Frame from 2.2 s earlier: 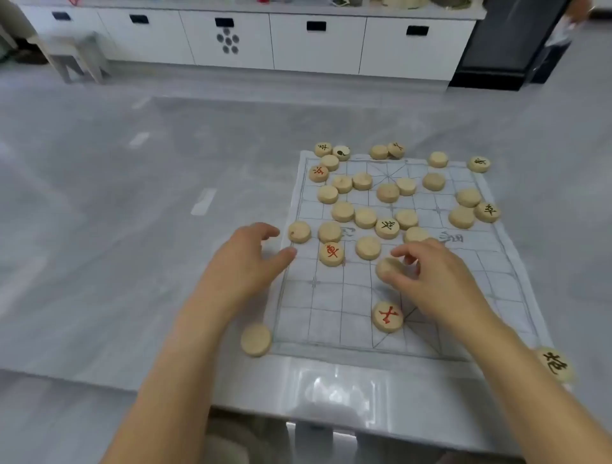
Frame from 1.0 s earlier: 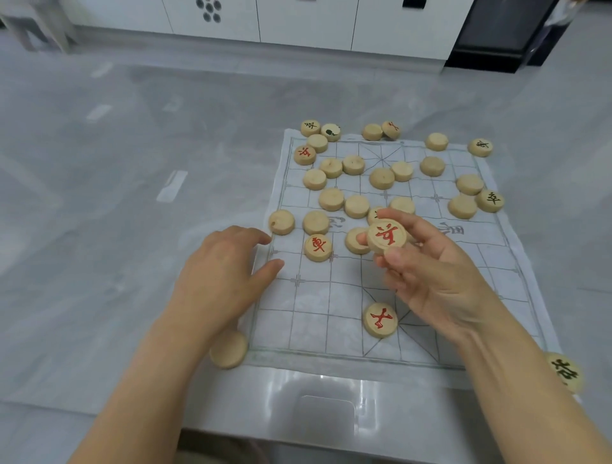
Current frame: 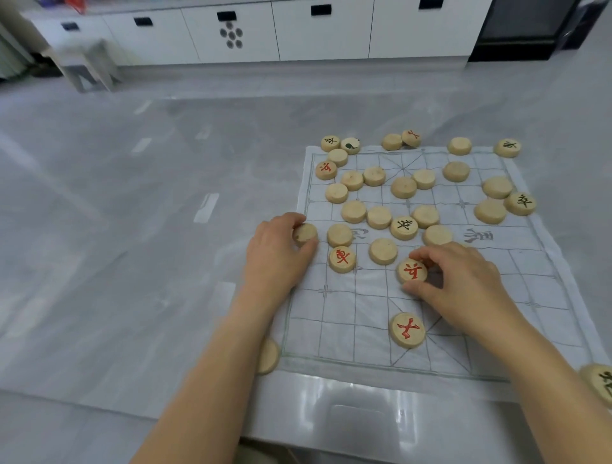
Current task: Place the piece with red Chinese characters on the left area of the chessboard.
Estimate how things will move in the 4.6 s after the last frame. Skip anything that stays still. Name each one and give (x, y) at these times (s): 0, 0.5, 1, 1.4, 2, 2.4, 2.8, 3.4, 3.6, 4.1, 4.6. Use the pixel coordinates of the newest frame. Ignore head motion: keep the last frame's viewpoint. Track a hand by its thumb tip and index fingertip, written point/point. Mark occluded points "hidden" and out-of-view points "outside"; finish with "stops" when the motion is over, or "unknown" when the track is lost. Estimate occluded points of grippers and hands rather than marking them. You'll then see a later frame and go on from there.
wooden red soldier (兵) piece: (412, 272) (410, 272) (410, 272) (413, 263) (544, 257) (533, 285) (530, 304) stops
wooden red soldier (兵) piece: (305, 233) (317, 239) (316, 250) stops
wooden red advisor (士) piece: (407, 329) (407, 329) (407, 329) (407, 329) (407, 329) (407, 329) (407, 329) (408, 329) (412, 338) (409, 345) (413, 355)
left hand: (315, 233)/(305, 216) (309, 235)/(317, 230) (328, 247)/(316, 227) (350, 269)/(334, 235) (371, 273)/(365, 242) (405, 294)/(385, 260) (406, 296)/(388, 260) (447, 348)/(413, 275) (446, 356)/(418, 277) (434, 375)/(415, 271) (486, 352)/(444, 266)
right hand: (400, 279)/(408, 248) (397, 279)/(407, 248) (392, 281)/(414, 244) (401, 273)/(416, 247) (529, 263)/(546, 242) (520, 295)/(528, 264) (517, 312)/(527, 283) (517, 315)/(526, 287) (517, 320)/(528, 279) (484, 332)/(504, 255) (463, 253)/(469, 226)

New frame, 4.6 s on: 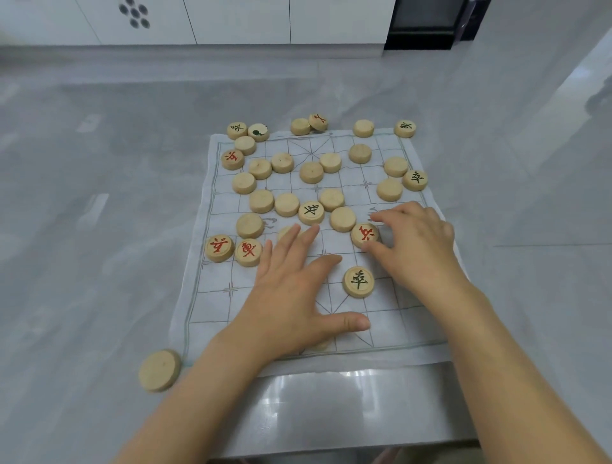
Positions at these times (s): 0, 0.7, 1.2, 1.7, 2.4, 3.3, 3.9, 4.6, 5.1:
wooden red soldier (兵) piece: (365, 235) (361, 277) stops
wooden black soldier (卒) piece: (359, 281) (339, 297) (335, 297) (318, 248) hidden (316, 249) stops
wooden red chariot (車) piece: (249, 252) (249, 252) (249, 252) (249, 252) (248, 251) (184, 351) (180, 355) (175, 359) (175, 359)
wooden red horse (馬) piece: (160, 370) (160, 370) (160, 370) (160, 370) (160, 370) (160, 370) (133, 381) (237, 310) (221, 355)
left hand: (373, 325)/(345, 247) (355, 304)/(340, 254) (336, 297)/(310, 242) (237, 257)/(227, 233) (220, 261)/(201, 222) (187, 310)/(159, 250) (173, 274)/(158, 261) (192, 269)/(174, 250) (200, 271)/(181, 252)
right hand: (364, 232)/(370, 205) (348, 287)/(351, 250) (325, 313)/(317, 269) (313, 252)/(315, 213) (232, 261)/(250, 234) (173, 383)/(198, 344) (101, 429)/(125, 369) (231, 335)/(210, 295) (195, 394)/(213, 341)

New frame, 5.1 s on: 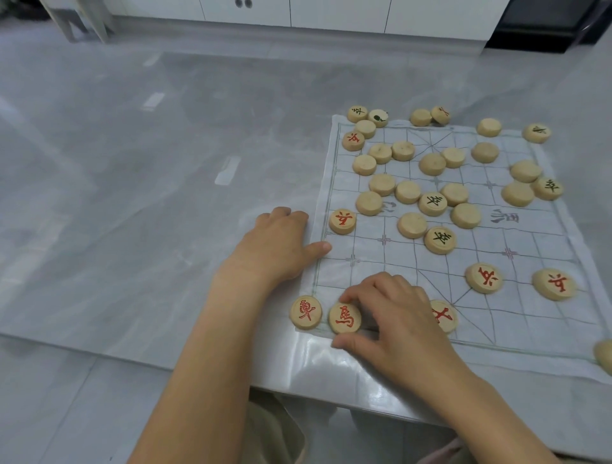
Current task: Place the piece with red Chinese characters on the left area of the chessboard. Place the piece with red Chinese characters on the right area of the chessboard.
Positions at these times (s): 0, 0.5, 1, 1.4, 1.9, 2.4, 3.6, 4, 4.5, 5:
wooden red cannon (炮) piece: (412, 225) (412, 225) (409, 225) (426, 226) (427, 235) (420, 239) (512, 246) stops
wooden red soldier (兵) piece: (369, 203) (369, 203) (369, 203) (369, 203) (369, 203) (369, 203) (369, 203) (371, 202) (412, 205) (409, 229)
left hand: (329, 240)/(305, 219) (340, 243)/(319, 216) (345, 231)/(324, 209) (346, 235)/(325, 211) (347, 238)/(324, 217) (348, 237)/(327, 217) (352, 236)/(332, 210) (350, 232)/(329, 208) (358, 237)/(336, 208) (353, 234)/(334, 206)
right hand: (329, 345)/(338, 304) (392, 278)/(403, 246) (398, 228)/(388, 204) (416, 247)/(423, 197) (413, 257)/(423, 217) (398, 249)/(431, 228) (383, 212)/(381, 187) (368, 206)/(365, 186) (425, 211)/(406, 181) (399, 235)/(413, 226)

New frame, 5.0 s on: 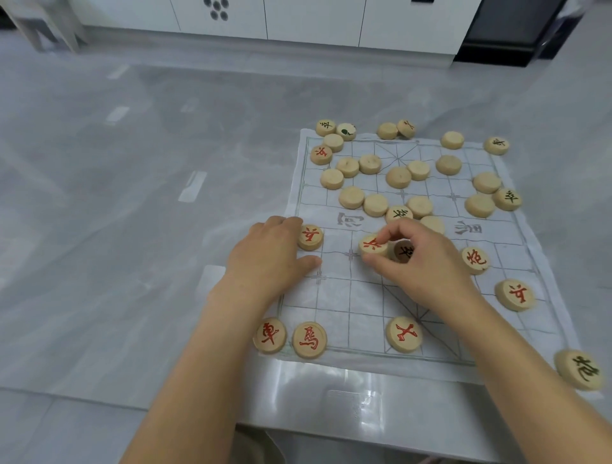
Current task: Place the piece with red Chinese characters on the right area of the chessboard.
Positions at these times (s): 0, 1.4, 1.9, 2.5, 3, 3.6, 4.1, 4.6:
wooden red soldier (兵) piece: (309, 237) (292, 235) (289, 244) (289, 248) (292, 250) (280, 235) (278, 238) (282, 242)
wooden red soldier (兵) piece: (373, 246) (352, 249) (352, 252) (349, 252) (350, 253) (396, 224) (327, 281) (352, 273)
left hand: (319, 252)/(301, 222) (301, 239)/(296, 210) (305, 252)/(292, 227) (305, 257)/(283, 238) (298, 261)/(297, 232) (290, 242)/(284, 220) (287, 247)/(280, 228) (290, 252)/(284, 231)
right hand: (364, 252)/(377, 242) (346, 253)/(354, 230) (342, 258)/(357, 221) (340, 259)/(350, 231) (340, 261)/(352, 233) (388, 234)/(401, 210) (319, 288)/(327, 255) (345, 275)/(355, 244)

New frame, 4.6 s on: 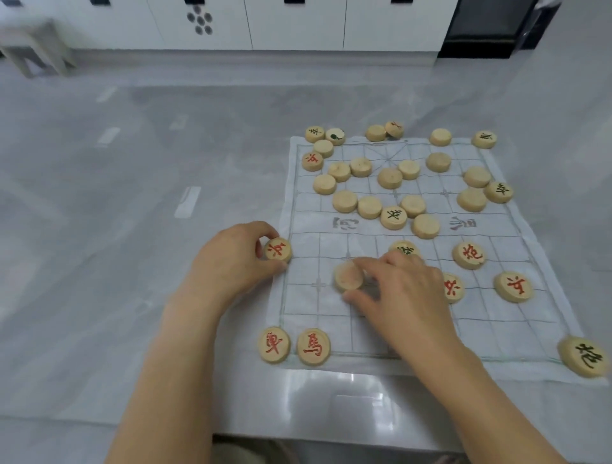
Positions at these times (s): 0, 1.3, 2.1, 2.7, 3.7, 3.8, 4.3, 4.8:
wooden red soldier (兵) piece: (277, 251) (286, 256) stops
wooden red soldier (兵) piece: (450, 288) (450, 288) (450, 288) (459, 289) (402, 266) (404, 267) (433, 271) (442, 282)
wooden red cannon (炮) piece: (469, 255) (469, 255) (469, 255) (537, 233) (497, 253) (491, 255) (492, 253) (478, 256)
wooden red soldier (兵) piece: (348, 276) (351, 255) (345, 258) stops
left hand: (286, 260)/(279, 240) (294, 262)/(286, 244) (319, 244)/(296, 220) (458, 280)/(453, 248) (408, 268)/(408, 241) (413, 270)/(411, 240) (448, 279)/(440, 227) (460, 290)/(449, 242)
right hand: (341, 279)/(349, 247) (346, 259)/(355, 233) (481, 227)/(476, 221) (517, 235)/(523, 218) (481, 257)/(485, 229) (477, 257)/(481, 229) (480, 260)/(483, 232) (466, 261)/(469, 230)

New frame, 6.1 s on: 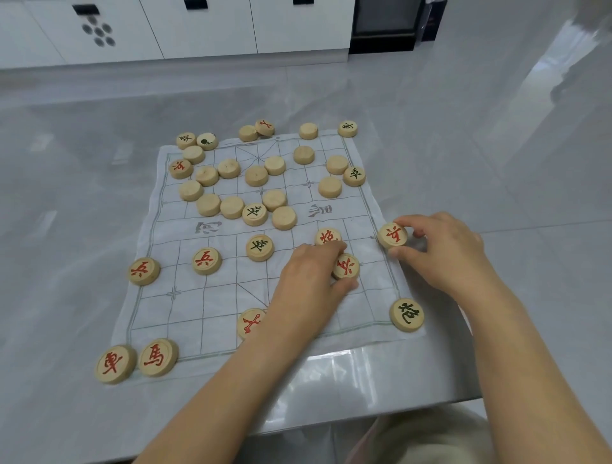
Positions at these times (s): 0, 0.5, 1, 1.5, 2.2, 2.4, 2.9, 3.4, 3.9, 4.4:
wooden red soldier (兵) piece: (393, 235) (391, 234) (389, 230) (375, 234) (375, 235) (374, 236) hidden hidden hidden (370, 229)
wooden red soldier (兵) piece: (345, 267) (357, 266) (357, 266) (357, 266) (357, 266) (357, 266) (356, 265) (320, 237) stops
wooden red cannon (炮) piece: (328, 239) (320, 235) (312, 232) (297, 232) (277, 240) (276, 239) (272, 236) (270, 239) (307, 254) (362, 260)
left hand: (359, 274)/(348, 236) (362, 258)/(348, 222) (314, 237)/(311, 211) (298, 237)/(297, 207) (281, 248)/(278, 214) (279, 248)/(276, 212) (274, 246)/(272, 213) (275, 248)/(270, 214) (316, 263)/(307, 218) (269, 236)/(267, 200)
right hand: (388, 243)/(393, 217) (387, 237)/(392, 213) (385, 235)/(390, 213) (368, 240)/(381, 211) (368, 241)/(379, 206) (358, 238)/(382, 219) (343, 275)/(343, 241) (307, 241)/(326, 224) (295, 261)/(293, 220) (350, 273)/(350, 237)

